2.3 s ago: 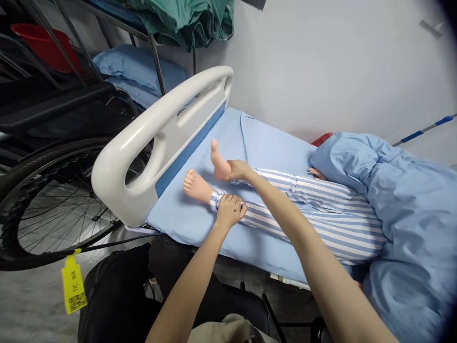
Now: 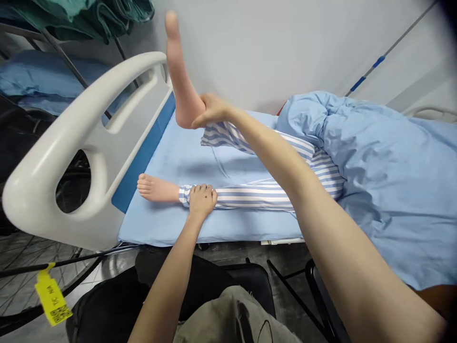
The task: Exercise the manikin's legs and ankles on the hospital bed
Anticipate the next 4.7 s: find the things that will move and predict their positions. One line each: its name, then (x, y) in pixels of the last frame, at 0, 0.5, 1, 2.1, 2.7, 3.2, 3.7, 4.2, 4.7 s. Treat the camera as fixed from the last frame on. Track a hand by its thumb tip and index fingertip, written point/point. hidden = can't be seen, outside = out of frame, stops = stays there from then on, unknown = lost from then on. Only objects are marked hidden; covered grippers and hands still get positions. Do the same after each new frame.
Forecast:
manikin's right leg in striped pajamas: (239, 139) (235, 141) (246, 163) (251, 166) (248, 168) (241, 170) stops
black cable with yellow tag: (53, 264) (53, 264) (53, 264) (53, 264) outside hidden hidden outside outside
left hand: (213, 190)/(212, 191) (213, 191)/(212, 191) (213, 194)/(212, 191) (139, 259)/(147, 253) (103, 275)/(114, 270) outside/(7, 335) outside unknown
right hand: (192, 126)/(192, 116) (191, 130)/(192, 119) (183, 172)/(186, 165) (184, 182)/(191, 174) (187, 184)/(192, 173) (186, 183)/(191, 173) (187, 182)/(193, 172) stops

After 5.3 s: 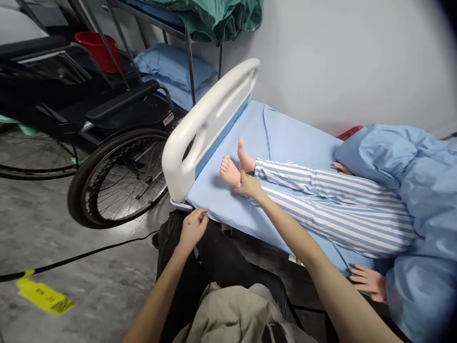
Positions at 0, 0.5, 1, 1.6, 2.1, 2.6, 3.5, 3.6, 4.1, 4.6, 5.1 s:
manikin's left leg in striped pajamas: (303, 212) (301, 209) (307, 205) (318, 200) (299, 208) (299, 208) (299, 207) (299, 207) (298, 208) (309, 191) (321, 185)
left hand: (199, 215)/(201, 211) (229, 188)/(231, 186) (221, 183)/(233, 182) (219, 183)/(232, 180) (220, 182)/(231, 182) (215, 181)/(233, 181) stops

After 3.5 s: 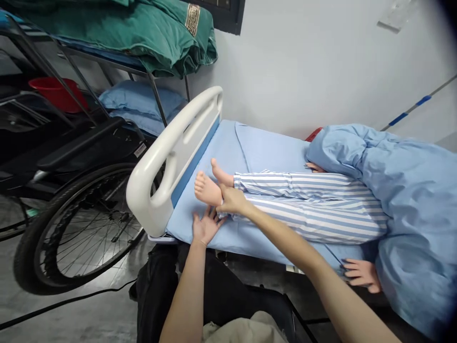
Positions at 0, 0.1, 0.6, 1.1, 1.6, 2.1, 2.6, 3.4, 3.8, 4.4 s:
manikin's left leg in striped pajamas: (279, 215) (279, 215) (280, 216) (280, 199) (287, 192) (282, 217) (281, 218) (279, 217) (276, 213) (276, 213)
left hand: (194, 210)/(210, 204) (195, 209)/(210, 204) (195, 209)/(211, 204) (193, 210)/(212, 202) (194, 210)/(213, 202) (202, 205)/(215, 200) (202, 206)/(215, 201) (210, 212)/(207, 208) (227, 202)/(231, 200) (247, 182)/(250, 174)

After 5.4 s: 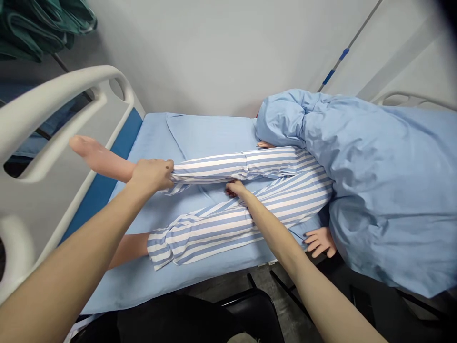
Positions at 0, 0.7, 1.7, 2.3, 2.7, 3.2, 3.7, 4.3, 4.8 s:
manikin's right leg in striped pajamas: (228, 168) (238, 163) (240, 161) (229, 173) (226, 174) (239, 159) (243, 160) (237, 165) (230, 182)
left hand: (172, 183)/(170, 173) (187, 199)/(182, 191) (193, 202)/(181, 192) (168, 201)/(162, 187) (168, 201)/(163, 187) (190, 203)/(182, 193) (200, 205)/(191, 196) (186, 210)/(177, 199) (170, 215)/(166, 205)
right hand: (226, 187)/(227, 186) (262, 169)/(261, 165) (277, 165)/(267, 161) (257, 165)/(249, 163) (254, 165)/(248, 163) (269, 163)/(264, 160) (273, 165)/(268, 161) (267, 165)/(262, 162) (247, 171)/(244, 171)

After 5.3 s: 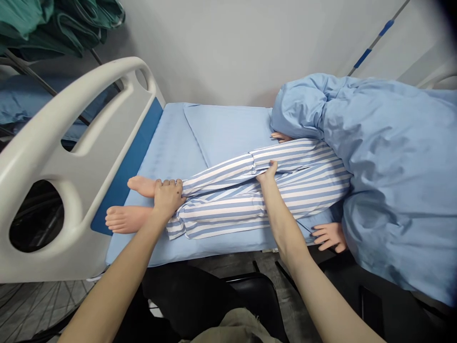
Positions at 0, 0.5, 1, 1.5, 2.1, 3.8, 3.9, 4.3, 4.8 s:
manikin's right leg in striped pajamas: (239, 169) (248, 156) (250, 152) (249, 152) (242, 159) hidden (239, 167) stops
left hand: (182, 195)/(179, 186) (195, 191)/(188, 182) (200, 191)/(192, 182) (203, 191)/(194, 182) (190, 190)/(183, 181) (189, 215)/(192, 207) (189, 221)/(193, 209) (197, 220)/(204, 204) (183, 219)/(189, 210)
right hand: (270, 159)/(263, 157) (284, 160)/(274, 154) (284, 159)/(276, 152) (281, 157)/(272, 153) (269, 159)/(267, 156) unknown

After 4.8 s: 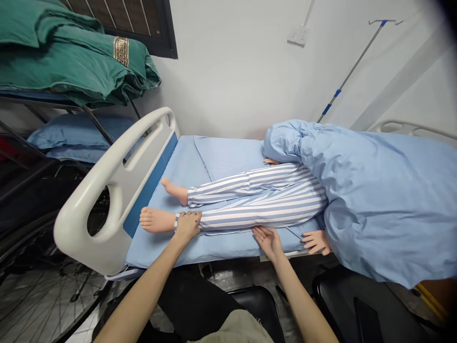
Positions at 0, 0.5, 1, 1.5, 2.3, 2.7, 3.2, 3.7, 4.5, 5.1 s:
manikin's left leg in striped pajamas: (241, 213) (245, 214) (249, 209) (262, 205) (266, 206) (251, 213) (246, 217) (255, 210) (263, 206) (263, 208)
left hand: (195, 223)/(199, 217) (193, 225)/(199, 219) (198, 228)/(202, 213) (210, 220)/(213, 207) (216, 221)/(221, 209) (197, 225)/(203, 214) (195, 227)/(202, 217) (200, 228)/(205, 216) (210, 225)/(214, 211) (204, 221)/(207, 212)
right hand: (266, 228)/(263, 227) (297, 219)/(293, 217) (301, 217)/(293, 214) (305, 214)/(300, 209) (306, 216)/(302, 205) (290, 221)/(285, 211) (284, 223)/(281, 215) (298, 216)/(290, 208) (305, 211)/(297, 202) (303, 213)/(296, 204)

